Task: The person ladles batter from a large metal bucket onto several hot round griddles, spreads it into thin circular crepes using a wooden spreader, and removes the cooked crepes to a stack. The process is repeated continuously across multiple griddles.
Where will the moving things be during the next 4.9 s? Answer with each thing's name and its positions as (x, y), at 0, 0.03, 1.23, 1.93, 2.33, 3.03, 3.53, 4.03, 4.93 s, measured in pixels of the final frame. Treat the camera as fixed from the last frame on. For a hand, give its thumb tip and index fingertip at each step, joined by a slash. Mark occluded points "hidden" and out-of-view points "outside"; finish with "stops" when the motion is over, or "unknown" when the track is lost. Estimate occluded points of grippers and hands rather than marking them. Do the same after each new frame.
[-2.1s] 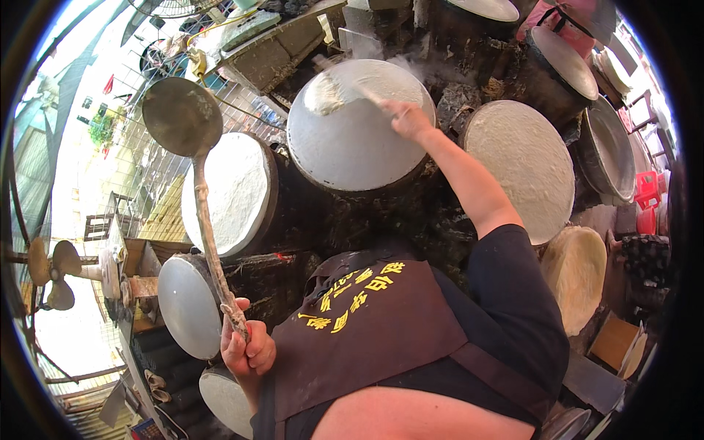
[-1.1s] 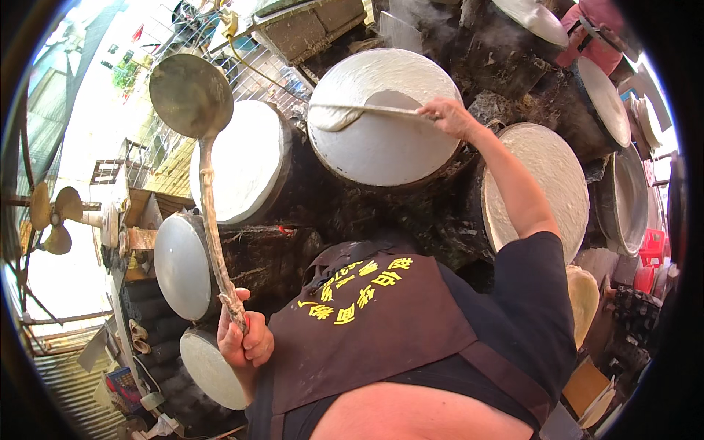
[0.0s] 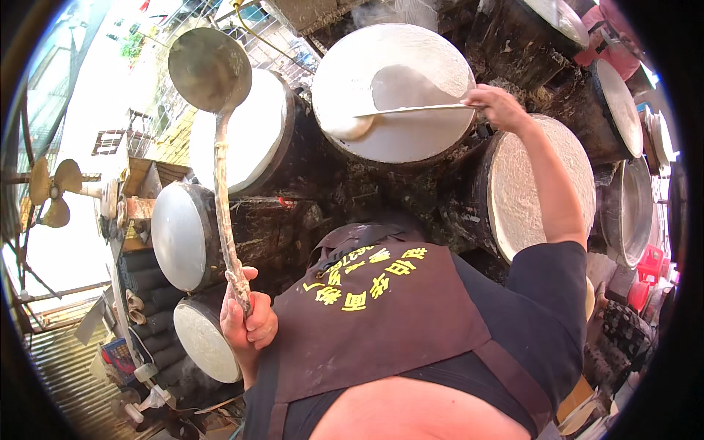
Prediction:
long-handled metal ladle: (220, 154) (221, 154) (229, 155) (269, 156) (280, 145) (335, 127) (325, 137) (295, 153) (304, 184)
long flat wooden spreader: (407, 109) (411, 111) (403, 184) (447, 160) (438, 135) (458, 109) (462, 115) (426, 111) (415, 116)
left hand: (223, 303)/(248, 266) (224, 303)/(249, 267) (200, 259)/(222, 223) (227, 261)/(253, 223) (228, 250)/(261, 217) (261, 229)/(293, 201) (254, 246)/(285, 216) (240, 254)/(271, 226) (269, 238)/(292, 226)
right hand: (477, 102)/(461, 100) (482, 104)/(467, 101) (404, 220)/(412, 194) (445, 201)/(453, 183) (448, 185)/(454, 164) (450, 137)/(457, 119) (450, 155)/(460, 130) (429, 160)/(432, 134) (451, 160)/(438, 135)

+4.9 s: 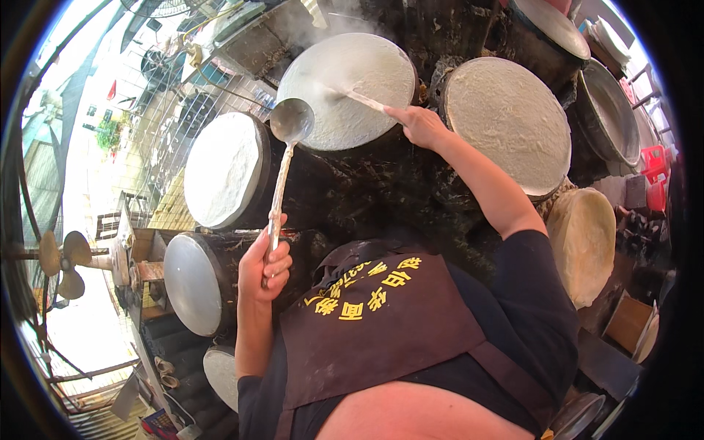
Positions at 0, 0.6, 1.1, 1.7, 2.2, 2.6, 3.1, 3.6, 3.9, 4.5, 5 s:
long-handled metal ladle: (283, 176) (314, 126) (283, 154) (250, 301) (229, 370) (243, 407) outside (365, 404) (352, 404) (376, 406) (364, 405)
long flat wooden spreader: (365, 101) (389, 148) (391, 136) (353, 175) (227, 291) (192, 216) (191, 305) (265, 377) (271, 397) (290, 397) (318, 382)
left hand: (264, 231)/(282, 217) (328, 159)/(326, 160) (280, 221)/(293, 200) (262, 338)/(260, 318) (260, 405)/(251, 389) (282, 437)/(274, 425) outside (394, 408)/(382, 411) (379, 405)/(367, 407) (404, 406)/(394, 407) (386, 406)/(380, 403)
right hand: (411, 126)/(391, 110) (401, 195)/(402, 166) (412, 189)/(405, 165) (392, 219)/(378, 197) (256, 285)/(239, 277) (204, 215)/(198, 207) (224, 297)/(210, 291) (305, 357)/(288, 359) (300, 380)/(284, 384) (315, 371)/(300, 379) (334, 355)/(321, 360)

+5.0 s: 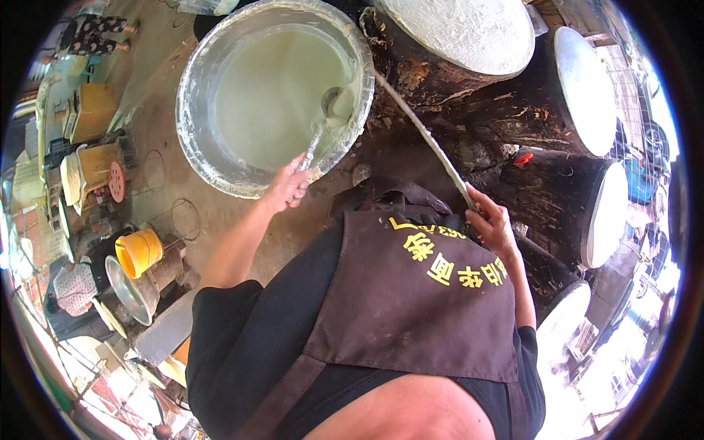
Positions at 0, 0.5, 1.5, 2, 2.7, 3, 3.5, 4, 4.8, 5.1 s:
long-handled metal ladle: (317, 134) (275, 93) (313, 38) (614, 90) (616, 78) hidden hidden hidden outside (274, 1)
long flat wooden spreader: (424, 132) (401, 115) (410, 110) (603, 130) (601, 146) (601, 161) (597, 122) (591, 96) (594, 99) (596, 104)
left hand: (310, 174)/(307, 155) (270, 204)/(270, 171) (274, 119)/(288, 87) (591, 93)/(592, 88) (590, 72)/(602, 63) (605, 37)/(602, 19) outside outside (268, 32)/(284, 17) (282, 40)/(294, 23)
right hand: (469, 217)/(467, 186) (470, 201)/(461, 167) (442, 165)/(436, 133) (576, 200)/(591, 185) (576, 183)/(585, 174) (578, 173)/(589, 170) (580, 138)/(586, 132) (581, 120)/(584, 109) (592, 129)/(595, 115) (596, 131)/(597, 119)

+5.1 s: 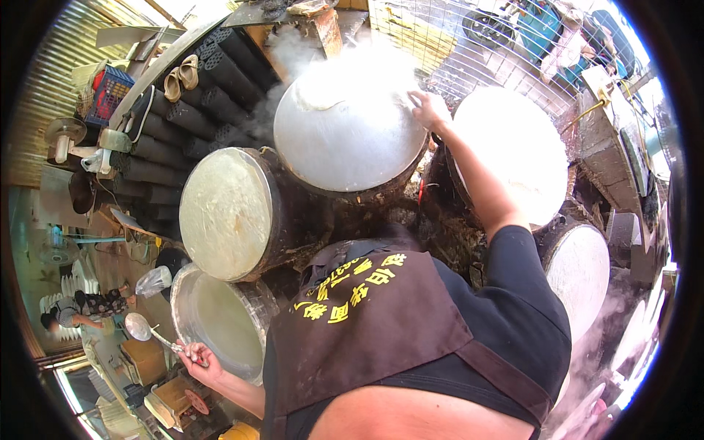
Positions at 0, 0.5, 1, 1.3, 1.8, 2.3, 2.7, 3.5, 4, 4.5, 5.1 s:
long-handled metal ladle: (163, 340) (164, 337) (171, 349) (171, 344) (174, 341) (169, 339) (170, 329) (135, 315) (137, 321) (131, 300) (250, 163)
long flat wooden spreader: (380, 95) (351, 94) (340, 119) (349, 101) (350, 133) (388, 140) (322, 161) (379, 167) (393, 155) (389, 126) (392, 117)
left hand: (178, 351)/(176, 337) (181, 357)/(180, 341) (185, 367)/(186, 352) (184, 366)/(185, 349) (185, 365)/(188, 348) (183, 369)/(184, 350) (187, 352)/(187, 339) (156, 352)/(156, 332) (161, 362)/(160, 340) (158, 352)/(157, 323) (234, 252)/(254, 219)
right hand: (408, 114)/(399, 100) (395, 111)/(375, 102) (390, 116)/(381, 114) (391, 106)/(379, 104) (405, 117)/(396, 117) (460, 131)/(450, 131) (359, 211)/(354, 189) (384, 224)/(386, 201) (417, 205)/(417, 188) (417, 160)/(412, 145) (404, 131)/(399, 117)

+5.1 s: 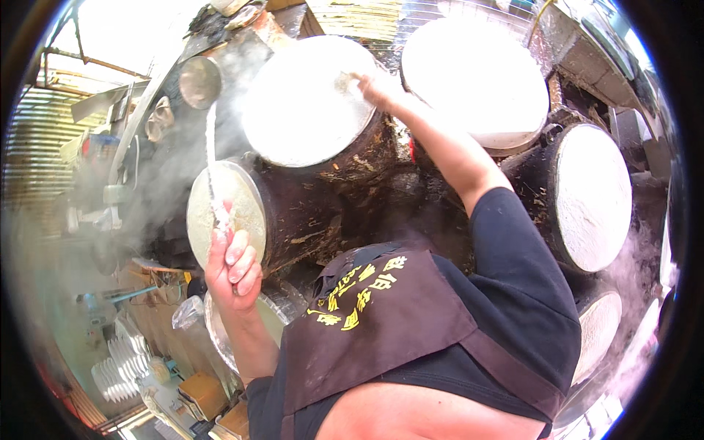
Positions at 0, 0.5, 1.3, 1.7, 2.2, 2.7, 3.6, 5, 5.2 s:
long-handled metal ladle: (211, 154) (292, 142) (281, 188) (257, 173) (271, 143) (275, 151) (219, 363) (248, 342) (248, 344)
long flat wooden spreader: (349, 82) (356, 88) (369, 67) (356, 106) (375, 139) (360, 115) (311, 206) (265, 375) (265, 377)
left hand: (215, 234)/(229, 203) (281, 187)/(295, 170) (280, 253)/(291, 230) (256, 213)/(267, 197) (290, 172)/(287, 161) (266, 192)/(284, 172) (238, 383)/(241, 381) (262, 360)/(270, 357) (261, 362)/(268, 358)
right hand: (364, 91)/(357, 81) (377, 121)/(371, 98) (375, 93)/(366, 79) (403, 123)/(382, 105) (385, 182)/(385, 152) (384, 155)/(370, 129) (372, 239)/(359, 219) (264, 337)/(245, 328) (242, 282)/(223, 280)

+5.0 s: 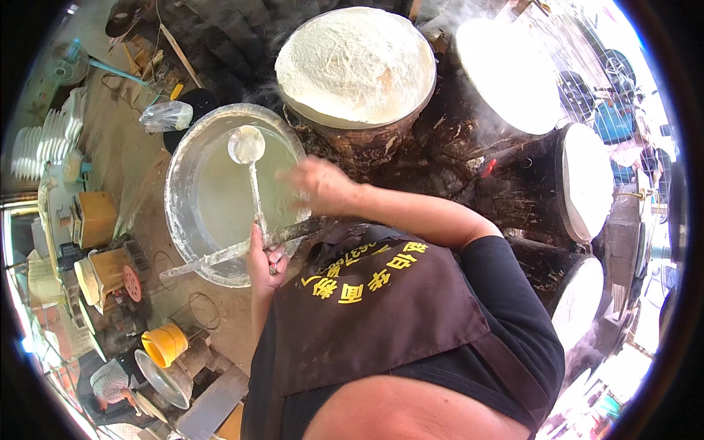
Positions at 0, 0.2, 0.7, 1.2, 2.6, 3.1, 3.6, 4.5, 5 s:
long-handled metal ladle: (255, 192) (252, 195) (245, 197) (239, 178) hidden hidden (236, 186) (244, 239) (244, 227)
long flat wooden spreader: (242, 249) (240, 252) (245, 256) (232, 235) hidden hidden (238, 192) (238, 260) (235, 249)
thin round cream-colored crepe: (354, 66) (355, 65) (305, 4) (382, 94) (387, 423) (389, 434) (389, 434) hidden hidden
thin round white crepe: (587, 181) (587, 181) (587, 181) (587, 181) (587, 181) (587, 181) (587, 181) (597, 176) (607, 178)
left hand: (254, 227)/(269, 230) (251, 229)/(265, 229) (246, 237)/(259, 235) (228, 211)/(245, 218) unknown
right hand: (294, 201)/(280, 174) (322, 124)/(307, 103) (326, 2)/(323, 1) (389, 158)/(384, 151) (348, 429)/(351, 430) outside (502, 346)/(520, 345) (590, 189)/(586, 187) (606, 202)/(608, 194)

